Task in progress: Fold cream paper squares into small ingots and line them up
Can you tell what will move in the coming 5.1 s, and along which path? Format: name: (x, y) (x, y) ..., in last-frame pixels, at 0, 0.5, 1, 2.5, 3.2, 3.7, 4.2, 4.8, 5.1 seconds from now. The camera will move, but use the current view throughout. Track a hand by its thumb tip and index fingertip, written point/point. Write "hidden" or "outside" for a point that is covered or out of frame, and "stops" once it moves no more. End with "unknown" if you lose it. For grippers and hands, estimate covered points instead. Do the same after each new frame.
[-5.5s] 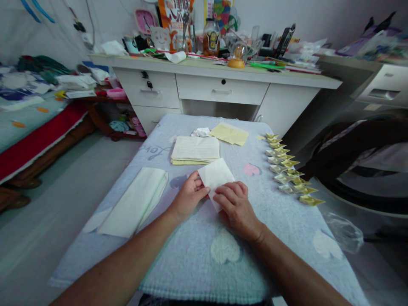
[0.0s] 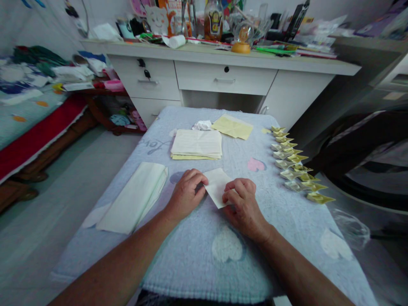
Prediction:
left hand: (202, 187)/(208, 187) (199, 191)/(209, 190) (203, 198)/(209, 193) (206, 191)/(207, 192) (209, 192)/(207, 192) (211, 192)/(207, 192) (210, 191)/(207, 191) (208, 191)/(208, 187) (205, 187)/(208, 171)
right hand: (229, 205)/(224, 203) (227, 205)/(219, 203) (223, 200)/(221, 202) (225, 194)/(227, 197) (225, 193)/(227, 197) (224, 195)/(224, 190) (218, 194)/(224, 177) (238, 202)/(233, 172) (224, 194)/(230, 182)

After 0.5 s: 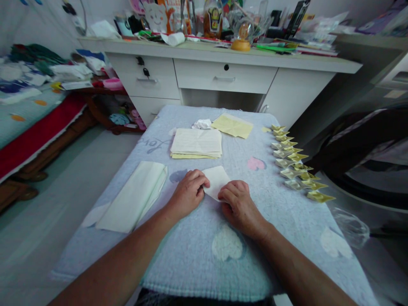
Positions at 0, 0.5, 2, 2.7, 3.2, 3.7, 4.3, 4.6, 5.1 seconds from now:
left hand: (199, 189)/(209, 188) (203, 197)/(209, 192) (206, 190)/(207, 191) (209, 190)/(207, 191) (211, 190)/(207, 191) (210, 190)/(207, 190) (208, 190)/(208, 186) (205, 186)/(207, 170) (206, 187)/(199, 159)
right hand: (227, 203)/(219, 202) (223, 199)/(221, 201) (225, 193)/(227, 196) (224, 192)/(227, 196) (223, 193)/(224, 189) (217, 193)/(224, 175) (238, 201)/(233, 171) (224, 193)/(230, 181) (227, 192)/(227, 173)

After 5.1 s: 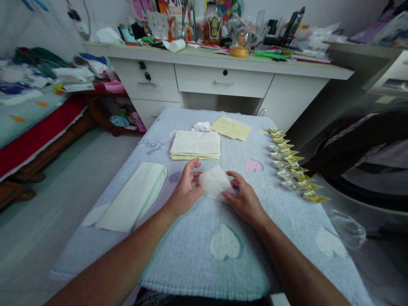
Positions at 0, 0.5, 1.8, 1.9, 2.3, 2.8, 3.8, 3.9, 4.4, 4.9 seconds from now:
cream paper square: (215, 183) (218, 179) (216, 202) stops
left hand: (204, 187)/(198, 160) (212, 182)/(207, 167) (212, 196)/(217, 184) (212, 197)/(217, 186) (213, 197)/(218, 188) stops
right hand: (225, 193)/(226, 174) (223, 188)/(226, 185) (226, 190)/(221, 188) (226, 191)/(220, 188) (224, 198)/(219, 196) (224, 201)/(217, 194) (223, 203)/(216, 194) stops

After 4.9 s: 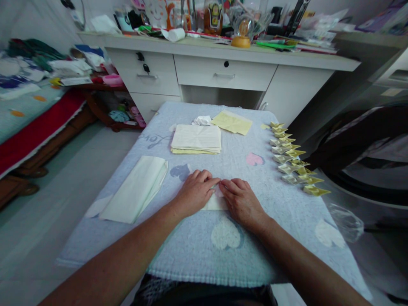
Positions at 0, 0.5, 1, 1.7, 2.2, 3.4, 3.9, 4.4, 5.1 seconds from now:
left hand: (213, 190)/(221, 182) (217, 191)/(221, 182) (219, 194)/(221, 182) (219, 195)/(221, 182) (219, 196)/(221, 181) (214, 198)/(214, 186) (210, 191)/(211, 195) (211, 188)/(214, 185) (209, 192)/(214, 190)
right hand: (224, 197)/(217, 187) (225, 198)/(217, 187) (225, 200)/(218, 187) (230, 194)/(219, 185) (244, 209)/(232, 198) (227, 195)/(217, 189) stops

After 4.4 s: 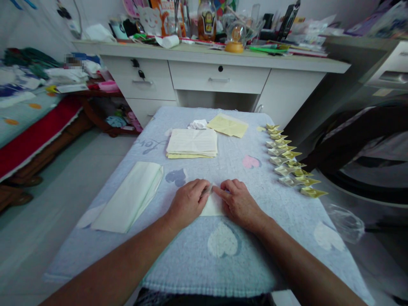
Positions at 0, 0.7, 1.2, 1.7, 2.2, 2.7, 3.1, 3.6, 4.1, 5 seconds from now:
left hand: (207, 193)/(210, 190) (206, 197)/(211, 194) (209, 195)/(212, 194) (208, 196)/(211, 193) (208, 196)/(211, 194) (208, 198)/(210, 196) (207, 199)/(211, 194) (207, 200)/(212, 194) (207, 201)/(211, 193) (203, 205)/(211, 198)

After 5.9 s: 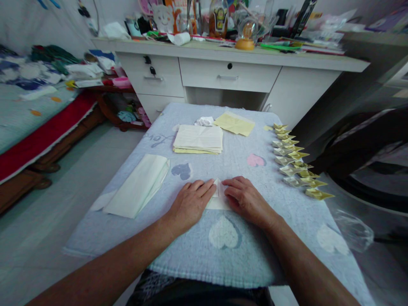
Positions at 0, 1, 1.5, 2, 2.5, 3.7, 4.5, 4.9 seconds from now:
cream paper square: (217, 197) (216, 198) (217, 197) (213, 197) (215, 200) (215, 175) stops
left hand: (206, 197)/(216, 188) (211, 197)/(214, 195) (213, 202)/(214, 196) (207, 194)/(213, 186) (219, 186)/(221, 182) (208, 184)/(209, 169) (208, 183)/(210, 184) (207, 183)/(209, 184)
right hand: (229, 198)/(224, 199) (225, 198)/(222, 202) (224, 198)/(218, 197) (225, 202)/(215, 198) (227, 200)/(220, 201) (225, 187)/(226, 183) (225, 182)/(223, 184) (222, 183)/(224, 186)

